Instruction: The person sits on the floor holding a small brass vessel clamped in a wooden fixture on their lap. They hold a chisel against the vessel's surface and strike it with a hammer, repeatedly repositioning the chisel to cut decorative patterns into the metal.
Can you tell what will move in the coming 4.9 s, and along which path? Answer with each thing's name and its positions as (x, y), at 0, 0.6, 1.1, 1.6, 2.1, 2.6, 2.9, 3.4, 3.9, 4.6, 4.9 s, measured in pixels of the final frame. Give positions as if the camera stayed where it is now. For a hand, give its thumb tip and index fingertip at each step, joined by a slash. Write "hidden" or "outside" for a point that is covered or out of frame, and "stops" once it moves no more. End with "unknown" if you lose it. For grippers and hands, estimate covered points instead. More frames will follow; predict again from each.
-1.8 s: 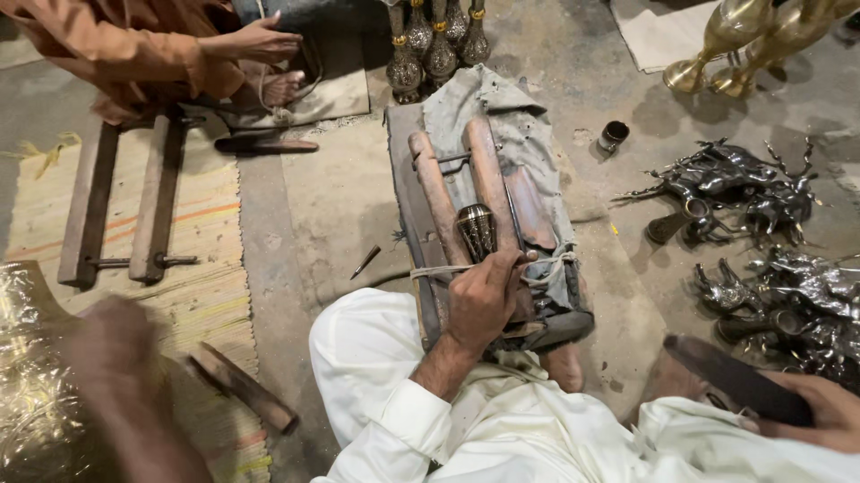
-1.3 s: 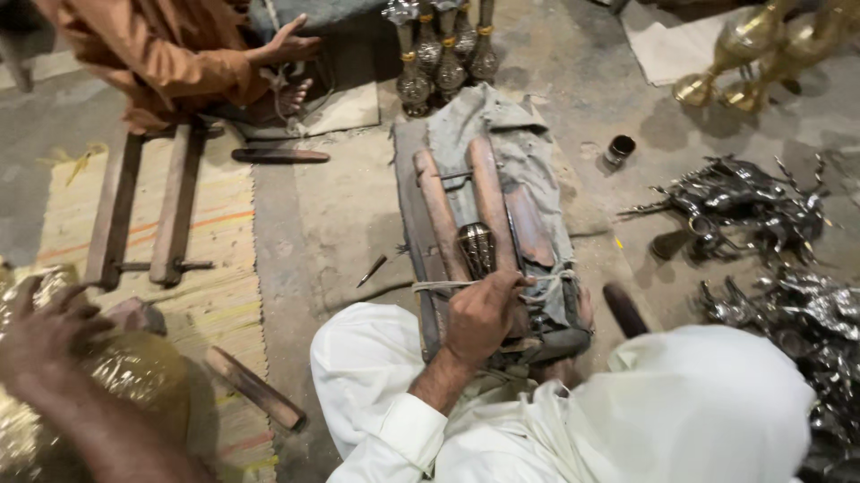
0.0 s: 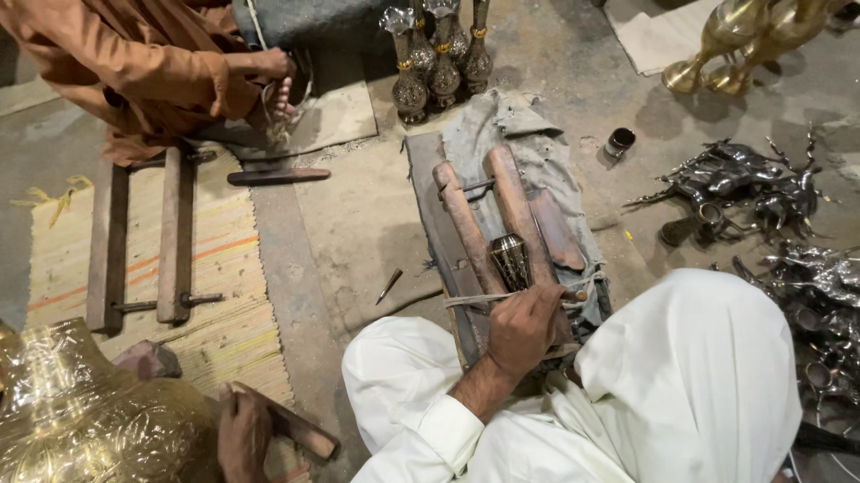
small metal chisel: (567, 295) (563, 294) (576, 319) (571, 312) (574, 307) (578, 304) (576, 302) (573, 300) (570, 297) (565, 295) (568, 289)
pale tying cord: (484, 298) (484, 298) (484, 298) (546, 297) (541, 300) stops
left hand: (557, 300)/(560, 286) (554, 302)/(555, 288) (562, 321)/(564, 308) (560, 324)/(564, 305) (557, 319)/(565, 303) (562, 317)/(568, 299) (561, 316)/(566, 296) (563, 313)/(566, 296) (561, 315)/(568, 295) (560, 304)/(558, 289) (565, 301)/(560, 286)
right hand: (612, 383)/(618, 371) (636, 391)/(639, 382) (685, 317)/(689, 308) (558, 278)/(548, 270) (587, 253)/(585, 244) (579, 332)/(545, 309) (530, 263)/(514, 248) (574, 271)/(570, 255) (587, 278)/(575, 253) (589, 264)/(585, 252) (588, 270)/(589, 260)

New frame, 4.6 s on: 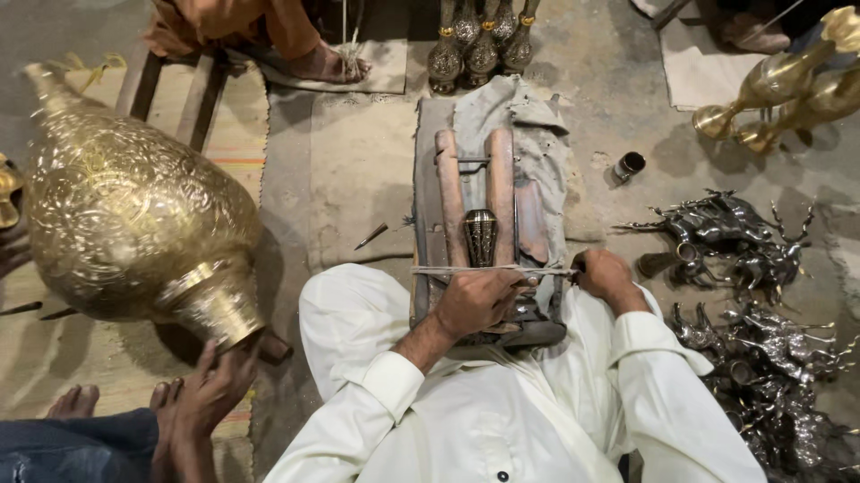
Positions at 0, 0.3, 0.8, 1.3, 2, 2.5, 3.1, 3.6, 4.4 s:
dark wooden striking bar: hidden hidden hidden hidden hidden hidden hidden (649, 358) (582, 301)
small metal chisel: (524, 283) (528, 279) (528, 277) (524, 275) (491, 274) (458, 218) (440, 197) (430, 208) (537, 250)
left hand: (517, 291)/(519, 276) (522, 289)/(521, 273) (522, 287)/(520, 270) (523, 284)/(519, 270) (503, 275)/(502, 268) (474, 232)/(466, 208) (441, 218)/(444, 200) (451, 233)/(440, 213) (506, 245)/(533, 237)
right hand: (560, 268)/(561, 255) (559, 273)/(562, 265) (528, 264)/(517, 242) (538, 259)/(538, 247) (577, 280)/(577, 260) (554, 276)/(557, 266) (646, 346)/(656, 341) (617, 371)/(620, 363) (564, 327)/(573, 309)

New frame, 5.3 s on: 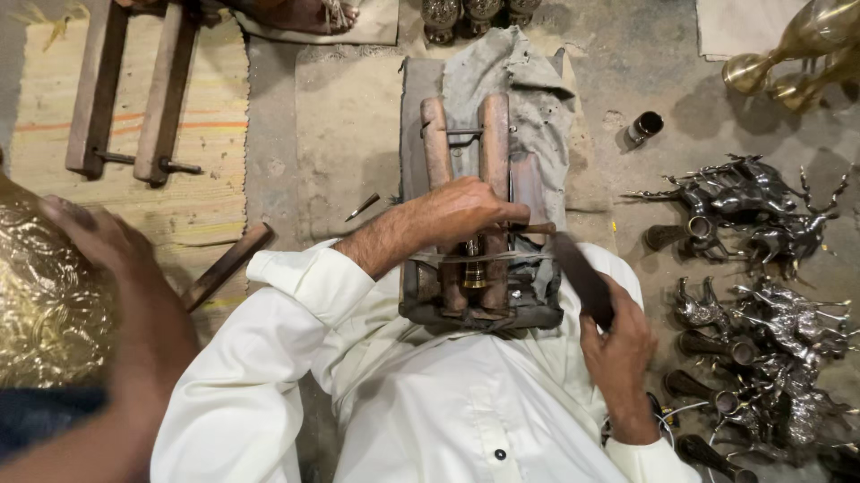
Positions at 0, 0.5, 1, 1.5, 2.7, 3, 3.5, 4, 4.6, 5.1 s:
dark wooden striking bar: (589, 284) (601, 268) (581, 204) (624, 200) (615, 261) (612, 243) (545, 177) (572, 132) (595, 270) (617, 276)
small metal chisel: (529, 228) (495, 182) (464, 197) (501, 200) (522, 232) (456, 184) (443, 199) (438, 202) (508, 199) (533, 224)
left hand: (496, 219)/(526, 213) (484, 210)/(497, 184) (479, 216)/(464, 199) (483, 218)/(492, 196) (481, 230)/(514, 220) (468, 202)/(466, 188) (465, 217)/(453, 206) (468, 216)/(448, 212) (495, 223)/(509, 201) (500, 231)/(521, 213)
right hand: (585, 314)/(606, 274) (594, 298)/(614, 269) (576, 212)/(584, 173) (627, 223)/(610, 169) (628, 275)/(623, 233) (596, 273)/(619, 249) (545, 206)/(547, 167) (540, 139)/(507, 119) (575, 284)/(576, 266) (590, 282)/(616, 267)

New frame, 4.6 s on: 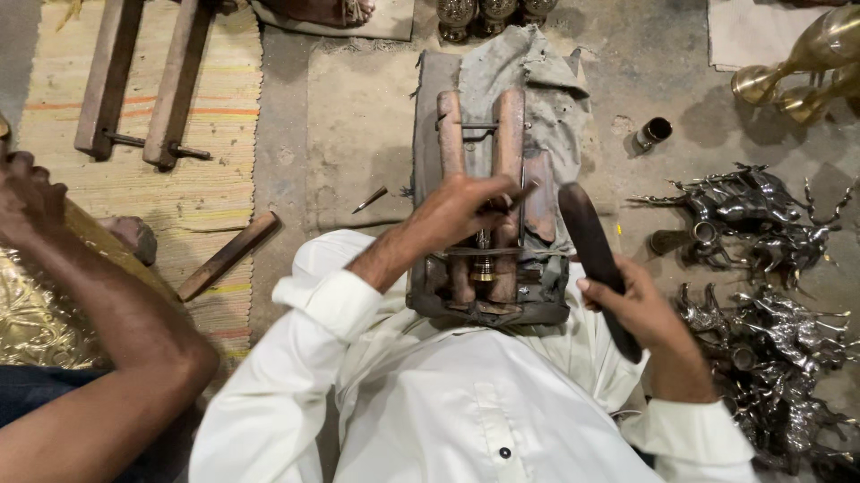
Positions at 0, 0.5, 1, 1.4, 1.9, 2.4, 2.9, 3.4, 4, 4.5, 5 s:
dark wooden striking bar: (601, 271) (622, 278) (615, 271) (587, 242) (630, 194) (633, 224) (620, 254) (632, 274) (597, 262) (617, 252) (618, 229)
small metal chisel: (519, 196) (542, 222) (530, 218) (476, 195) (503, 198) (529, 208) (538, 227) (538, 235) (541, 212) (558, 214) (553, 203)
left hand: (504, 220)/(520, 198) (509, 228)/(530, 211) (515, 215)/(536, 216) (492, 217)/(481, 199) (501, 215)/(500, 186) (504, 227)/(520, 201) (502, 229)/(527, 219) (501, 223)/(527, 221) (509, 226)/(527, 206) (522, 226)/(553, 206) (526, 217)/(546, 198)
right hand: (580, 285)/(581, 267) (595, 283)/(621, 269) (609, 295)/(630, 263) (583, 268)/(592, 232) (625, 208)/(617, 158) (629, 251)/(633, 205) (626, 277)/(631, 237) (612, 280)/(637, 256) (579, 283)/(600, 263) (610, 279)/(632, 251) (603, 255)/(623, 235)

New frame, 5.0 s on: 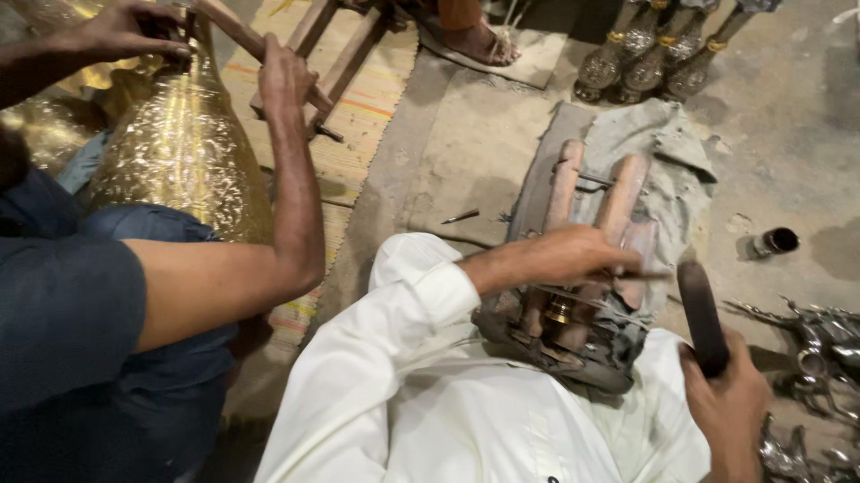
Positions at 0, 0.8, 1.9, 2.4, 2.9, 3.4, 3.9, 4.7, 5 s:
dark wooden striking bar: (705, 326) (590, 233) (736, 280) (737, 301) (725, 314) (623, 251) (583, 238) (709, 323) (720, 308)
small metal chisel: (642, 275) (533, 246) (587, 252) (604, 257) (610, 270) (524, 215) (524, 225) (613, 269) (607, 262)
small dark engraved brass vase: (560, 301) (571, 270) (595, 280) (595, 280) (595, 280) (595, 280) (584, 270) (570, 283) (570, 283)
left hand: (609, 280)/(637, 268) (551, 265)/(545, 247) (578, 269)/(582, 245) (583, 275)/(596, 251) (579, 282)/(601, 262) (534, 249)/(529, 225) (533, 259)/(533, 235) (583, 273)/(609, 261) (579, 274)/(604, 252)
right hand: (680, 347)/(709, 334) (570, 254)/(600, 234) (722, 292)/(718, 242) (725, 319)/(733, 274) (719, 334)/(744, 302) (594, 274)/(617, 254) (554, 254)/(590, 231) (714, 350)/(734, 305) (721, 332)/(738, 286)

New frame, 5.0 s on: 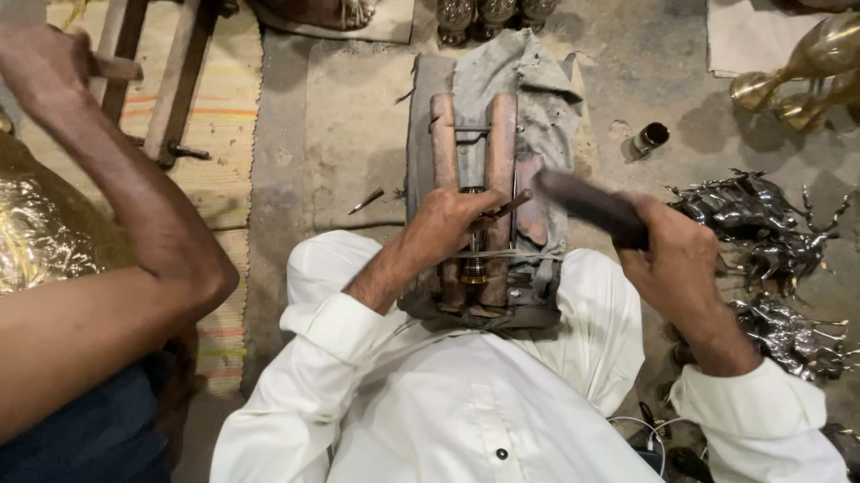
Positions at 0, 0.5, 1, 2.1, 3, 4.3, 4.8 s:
dark wooden striking bar: (615, 217) (625, 189) (579, 182) (627, 191) (611, 238) (610, 162) (627, 181)
small metal chisel: (511, 205) (479, 197) (459, 209) (508, 197) (535, 205) (498, 188) (471, 195)
left hand: (489, 224)/(505, 197) (479, 217)/(474, 194) (479, 221)/(460, 209) (494, 218)/(497, 196) (503, 216)/(518, 199) (490, 213)/(491, 185) (486, 212)/(469, 196)
right hand: (622, 238)/(624, 193) (615, 204)/(600, 163) (578, 180)/(567, 152) (640, 218)/(636, 176) (614, 259)/(632, 226) (621, 202)/(618, 156) (616, 197)/(605, 158)

